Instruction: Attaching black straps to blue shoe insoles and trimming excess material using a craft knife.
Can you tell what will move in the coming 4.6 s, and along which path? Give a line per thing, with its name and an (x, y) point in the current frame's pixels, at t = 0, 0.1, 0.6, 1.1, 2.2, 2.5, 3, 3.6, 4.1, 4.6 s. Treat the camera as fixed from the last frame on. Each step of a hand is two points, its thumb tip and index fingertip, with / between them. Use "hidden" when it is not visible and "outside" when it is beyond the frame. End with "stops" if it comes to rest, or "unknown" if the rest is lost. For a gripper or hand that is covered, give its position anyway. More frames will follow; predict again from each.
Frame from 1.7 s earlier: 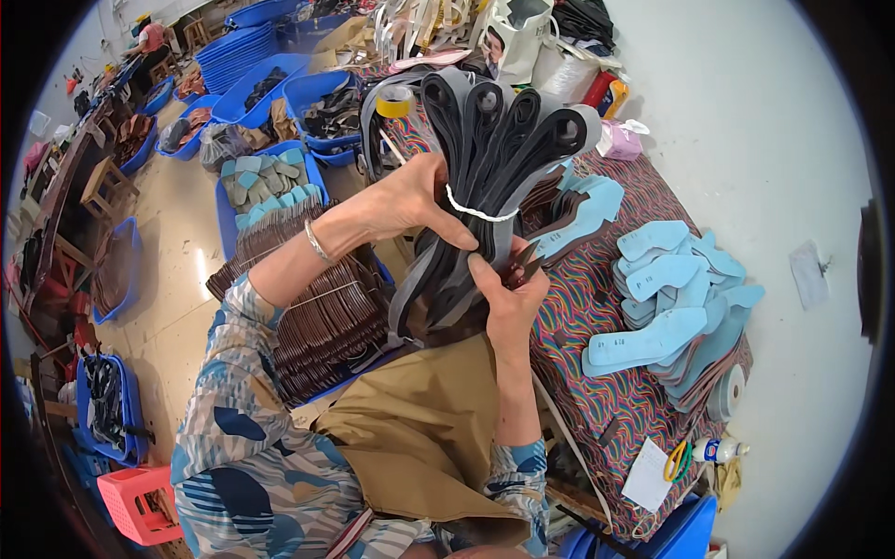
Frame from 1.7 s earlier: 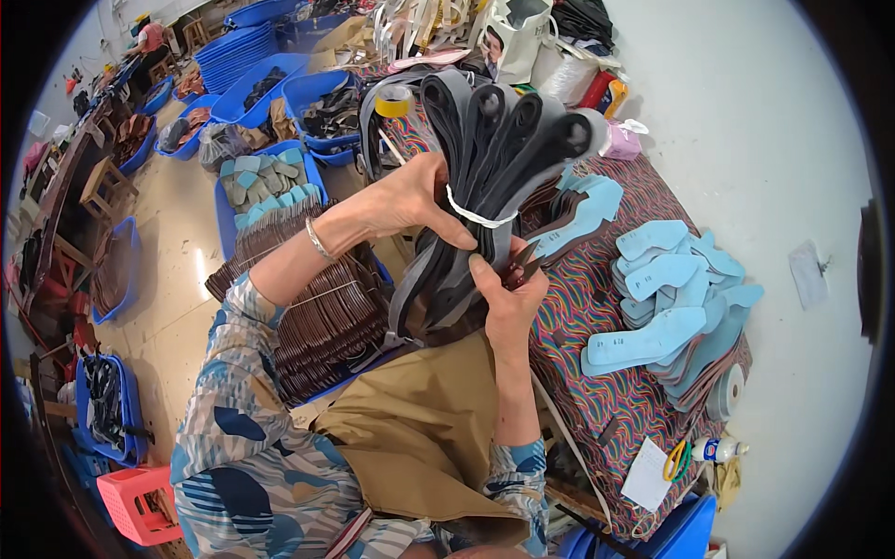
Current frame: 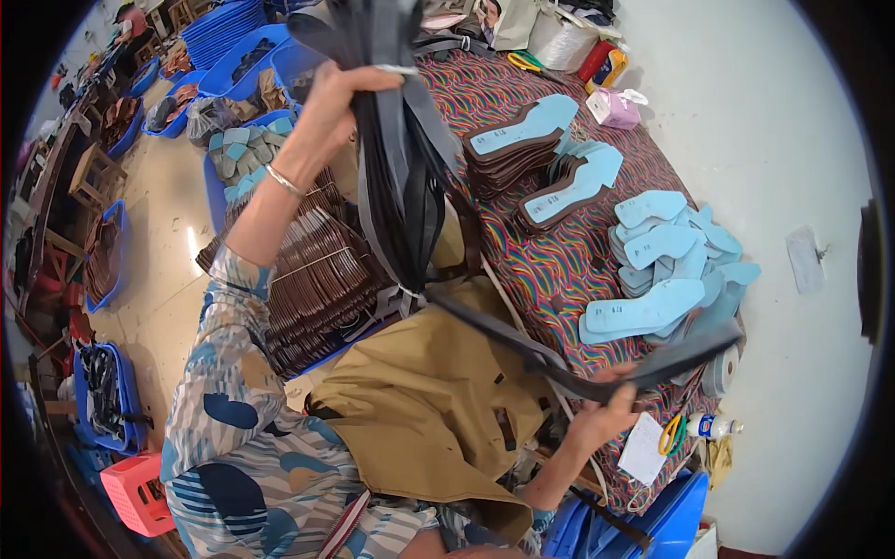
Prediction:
tied bundle of dark straps: (392, 133) (352, 131) (290, 70) (463, 34) (460, 86) stops
loose brown and gray straps: (587, 383) (608, 435) (601, 521) (593, 459) (587, 401) (575, 418) (573, 422) (572, 421) (572, 426) (577, 430)
red thread snips: hidden hidden hidden hidden (585, 437) (616, 413) (649, 423) (611, 411) (658, 436) (635, 439)
left hand: (377, 77)/(385, 70) (322, 55)/(331, 46) outside outside (643, 352)/(659, 330) (629, 377)/(642, 363) (618, 369)/(616, 374) (625, 367)/(630, 361) (609, 373)/(617, 366) (616, 379)/(622, 374)
right hand: (632, 385)/(623, 372) (692, 437)/(691, 412) (686, 526)/(694, 502) (630, 449)/(625, 441) (576, 423)/(561, 406) (595, 395)/(610, 380) (633, 405)/(635, 394) (575, 398)/(595, 381) (633, 422)/(642, 408) (613, 432)/(614, 409)

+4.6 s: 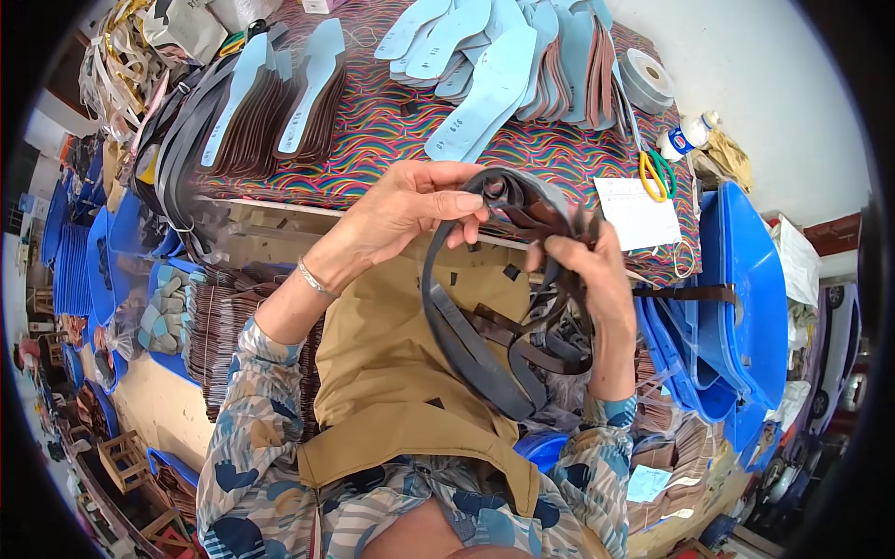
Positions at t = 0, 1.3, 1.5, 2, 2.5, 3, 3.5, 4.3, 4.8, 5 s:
loose brown and gray straps: (503, 279) (500, 280) (511, 271) (522, 255) (623, 195) (630, 227) (557, 218) (444, 275) (295, 302) (314, 303)
red thread snips: (587, 231) (578, 215) (578, 216) hidden hidden hidden hidden hidden hidden hidden
left hand: (478, 199)/(496, 183) (499, 217)/(503, 190) (508, 200)/(506, 183) (516, 193)/(521, 148) (465, 201)/(483, 164) (413, 190)/(428, 163) (384, 176)/(391, 143) (244, 219)/(256, 192) (189, 243)/(199, 223) (275, 236)/(288, 220)
right hand: (551, 246)/(534, 220) (518, 206)/(523, 201) (533, 203)/(538, 195) (553, 197)/(566, 178) (769, 215)/(784, 221) (839, 304)/(854, 319) (776, 324)/(775, 313) (724, 381)/(738, 356) (368, 299)/(371, 254) (313, 280)/(319, 234)

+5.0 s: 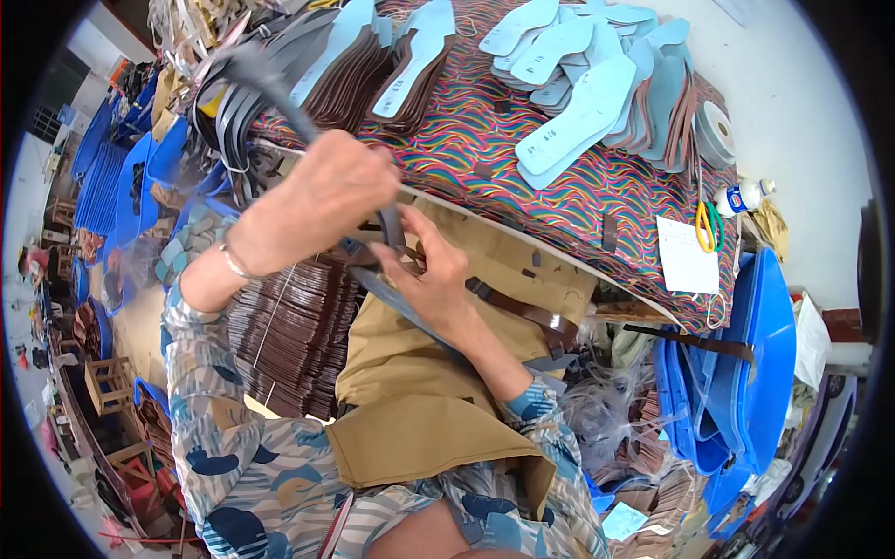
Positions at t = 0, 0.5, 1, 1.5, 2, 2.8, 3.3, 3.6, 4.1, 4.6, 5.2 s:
loose brown and gray straps: (385, 273) (470, 267) (472, 274) (486, 272) (486, 275) (484, 277) (481, 268) (495, 273) (522, 267) (502, 301) (492, 324)
red thread snips: hidden hidden hidden hidden (602, 265) (579, 289) (566, 301) (617, 231) (604, 220) stops
yellow and green scissors: (706, 218) (706, 218) (706, 218) (706, 218) (706, 218) (706, 218) (706, 218) (706, 218) (706, 212) (732, 256) (585, 313)
left hand: (362, 195)/(380, 183) (484, 182)/(485, 167) (508, 188)/(523, 210) (510, 190)/(524, 199) (510, 200)/(534, 198) (517, 207)/(544, 212) (503, 182)/(530, 178) (538, 207)/(549, 209) (564, 231)/(572, 223) (563, 226)/(572, 221) (576, 257)/(577, 258)
right hand: (386, 249)/(406, 205) (475, 265)/(460, 261) (565, 238)/(575, 209) (550, 230)/(554, 220) (575, 234)/(570, 219) (539, 267)/(544, 217) (551, 293)/(555, 266) (599, 229)/(606, 216) (705, 223)/(713, 217) (731, 270)/(749, 249) (561, 334)/(572, 280)

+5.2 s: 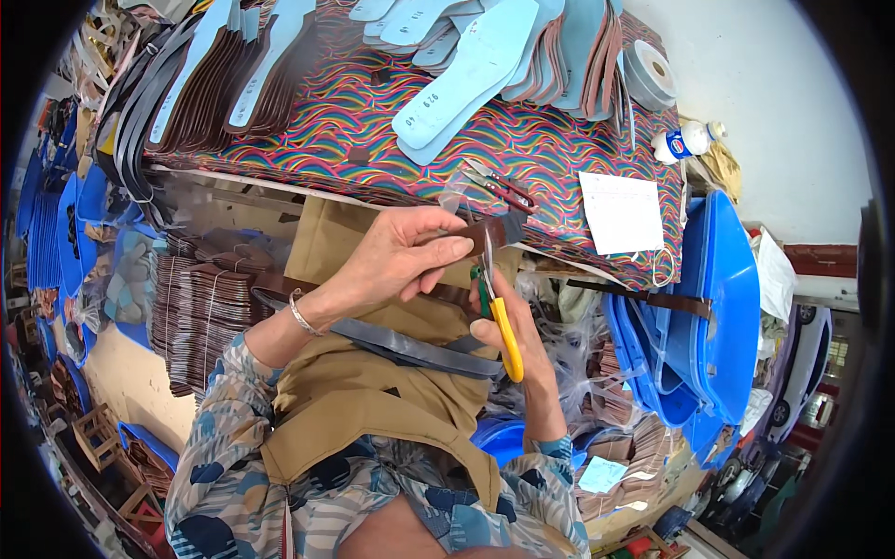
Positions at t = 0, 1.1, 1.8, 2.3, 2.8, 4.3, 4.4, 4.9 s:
loose brown and gray straps: (378, 335) (386, 336) (299, 298) (299, 167) (314, 293) (298, 259) (294, 256) (304, 275)
yellow and green scissors: (494, 300) (502, 310) (617, 217) stops
left hand: (465, 244)/(471, 242) (468, 279)/(475, 274) (229, 13)/outside unknown
right hand: (465, 330)/(480, 260) (476, 315)/(481, 304) (372, 312)/(383, 227) (413, 316)/(428, 274) (545, 339)/(550, 312) (300, 240)/(279, 250) (306, 234)/(284, 241) (303, 220)/(307, 213)

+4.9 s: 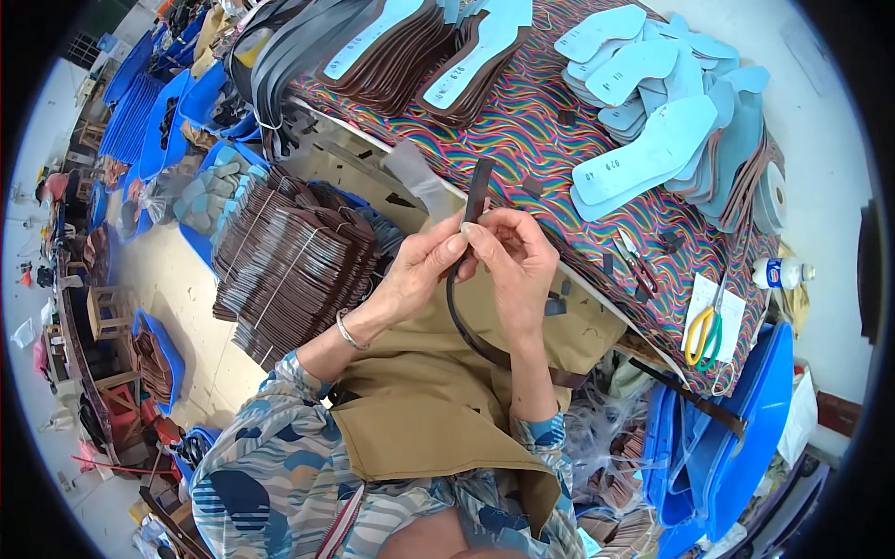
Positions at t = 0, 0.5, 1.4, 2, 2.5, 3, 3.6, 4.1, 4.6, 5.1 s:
loose brown and gray straps: (453, 279) (453, 285) (469, 296) (452, 324) (436, 346) (446, 338) (411, 318) (466, 398) stops
single dark gray strap: hidden hidden hidden hidden hidden (487, 304) (679, 499) (699, 379) (600, 223) (622, 231)
left hand: (459, 238)/(478, 206) (463, 244)/(484, 216) (487, 260)/(503, 245) (458, 283)/(481, 284) (428, 290)/(451, 303) (420, 289)/(437, 276) (219, 261)/(227, 254) (449, 201)/(454, 180) (617, 193)/(608, 138) (624, 196)/(604, 157)
right hand: (477, 230)/(479, 223) (486, 235)/(481, 231) (503, 250)/(497, 248) (483, 277)/(479, 273) (468, 311)/(465, 310) (504, 324)/(506, 321) unknown

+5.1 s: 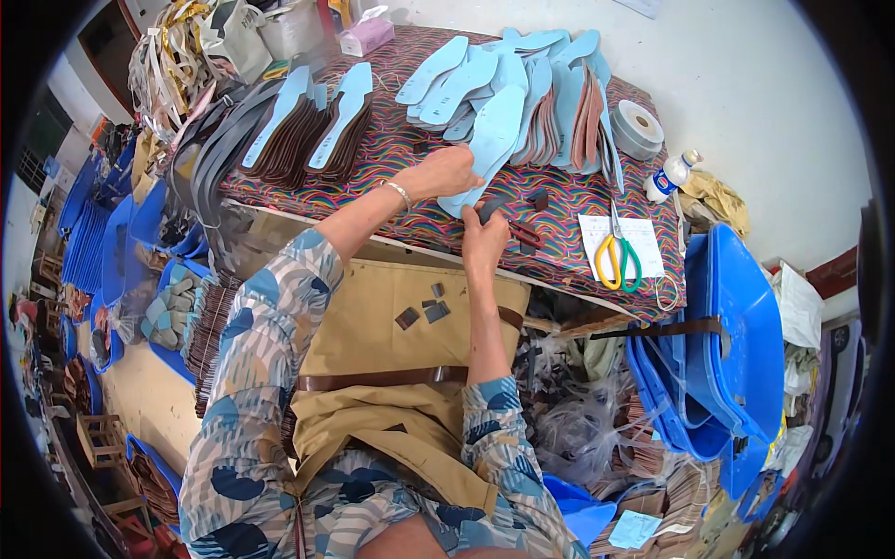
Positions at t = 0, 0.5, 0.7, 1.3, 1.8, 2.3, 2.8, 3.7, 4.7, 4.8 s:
single dark gray strap: (491, 210) (489, 214) (493, 215) (516, 207) (544, 209) (523, 215) (584, 264) (473, 241) (466, 252) (466, 264)
light blue insole: (489, 143) (490, 141) (493, 139) (491, 141) (505, 141) (487, 89) (411, 58) (392, 238) (418, 238) (420, 239)
light blue insole: (495, 154) (497, 153) (500, 154) (498, 160) (502, 159) (489, 167) (567, 176) (455, 137) stops
left hand: (482, 183)/(457, 163) (479, 189)/(457, 164) (487, 180)/(468, 147) (471, 209)/(481, 174) (502, 198)/(507, 177) (465, 73)/(484, 78) (392, 75)/(407, 70) (399, 207)/(431, 224) (433, 238)/(441, 243) (436, 240)/(443, 244)
right hand: (468, 208)/(470, 215) (473, 212)/(478, 221) (473, 214)/(479, 224) (493, 203)/(486, 200) (528, 201)/(519, 201) (500, 224)/(497, 212) (561, 264)/(567, 251) (471, 254)/(460, 240) (467, 262)/(466, 235) (479, 260)/(472, 235)

